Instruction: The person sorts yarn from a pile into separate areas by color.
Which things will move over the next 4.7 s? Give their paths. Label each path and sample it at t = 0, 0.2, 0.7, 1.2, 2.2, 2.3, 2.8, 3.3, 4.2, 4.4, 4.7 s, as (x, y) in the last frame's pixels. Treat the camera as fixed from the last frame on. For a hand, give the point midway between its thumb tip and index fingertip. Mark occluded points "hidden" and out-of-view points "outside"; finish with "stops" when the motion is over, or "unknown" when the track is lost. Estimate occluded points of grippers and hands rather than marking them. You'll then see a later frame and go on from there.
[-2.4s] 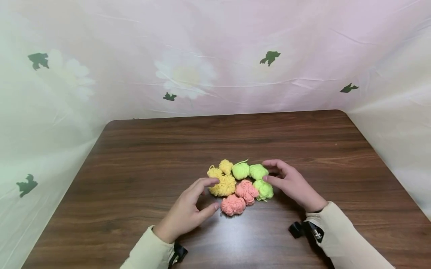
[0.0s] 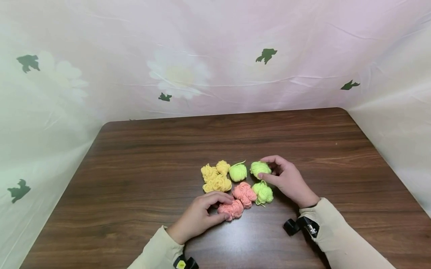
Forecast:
oval lime green yarn ball: (260, 169) (263, 167) (270, 163) (276, 159) (291, 151) (293, 151) (300, 148) (306, 147) stops
right hand: (264, 169) (267, 167) (273, 163) (281, 160) (297, 151) (299, 150) (307, 147) (313, 147) (316, 145) (318, 143) (312, 143)

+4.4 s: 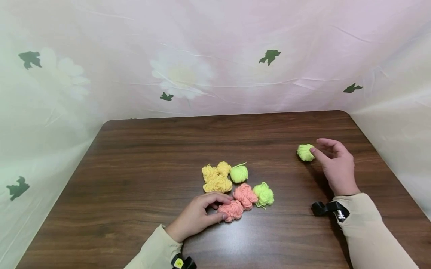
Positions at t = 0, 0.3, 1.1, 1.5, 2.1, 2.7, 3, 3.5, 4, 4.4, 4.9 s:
loosely wound lime green yarn ball: (264, 194) (264, 194) (264, 194) (264, 194) (264, 194) (264, 194) (264, 194) (263, 194) (266, 187) (268, 181) (273, 175)
right hand: (320, 145) (314, 146) (293, 155) (285, 161) (275, 173) (265, 186) (263, 193) (262, 195) (265, 188) (268, 181) (274, 174)

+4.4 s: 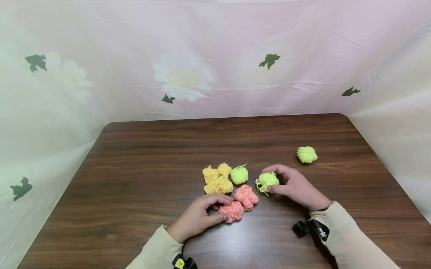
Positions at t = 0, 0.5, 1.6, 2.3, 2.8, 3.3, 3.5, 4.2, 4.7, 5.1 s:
loosely wound lime green yarn ball: (268, 182) (273, 176) (286, 165) (292, 158) (294, 158) stops
right hand: (268, 182) (274, 175) (289, 163) (297, 157) (301, 155) (301, 156) (301, 157) (305, 156) (303, 155) (289, 161)

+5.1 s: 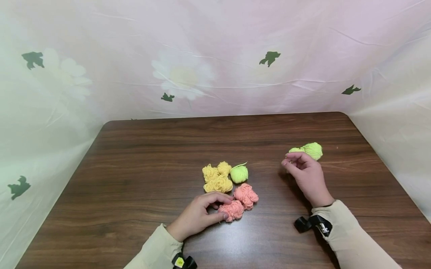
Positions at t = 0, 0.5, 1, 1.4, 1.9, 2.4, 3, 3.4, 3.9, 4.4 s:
round lime green yarn ball with tail: (239, 174) (239, 174) (239, 174) (239, 174) (239, 174) (239, 177) (240, 177) (241, 177) (243, 176) (248, 175)
right hand: (290, 160) (270, 170) (258, 171) (252, 171) (247, 174) (245, 178) (245, 178) (247, 178) (249, 177) (254, 176)

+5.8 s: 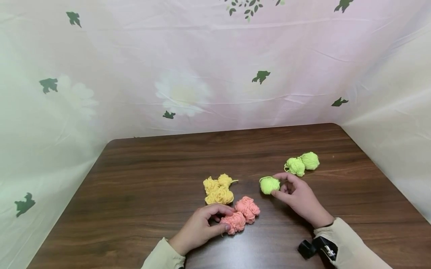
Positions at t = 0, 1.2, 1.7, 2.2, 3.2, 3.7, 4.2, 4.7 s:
round lime green yarn ball with tail: (270, 185) (284, 182) (291, 180) (297, 180) (309, 179) (313, 177) (315, 176) (316, 174)
right hand: (277, 187) (291, 183) (298, 180) (307, 179) (320, 178) (324, 177) stops

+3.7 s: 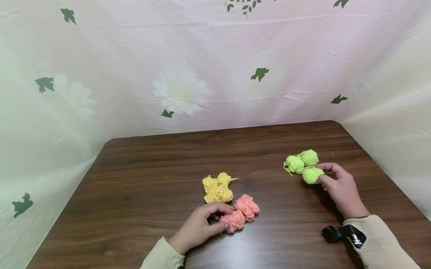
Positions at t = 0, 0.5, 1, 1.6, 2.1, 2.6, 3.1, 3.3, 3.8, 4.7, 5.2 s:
right hand: (324, 174) (325, 173) (325, 172) (324, 171) (326, 169) (330, 169) (318, 173) (317, 173) (305, 177) (286, 185) (271, 193)

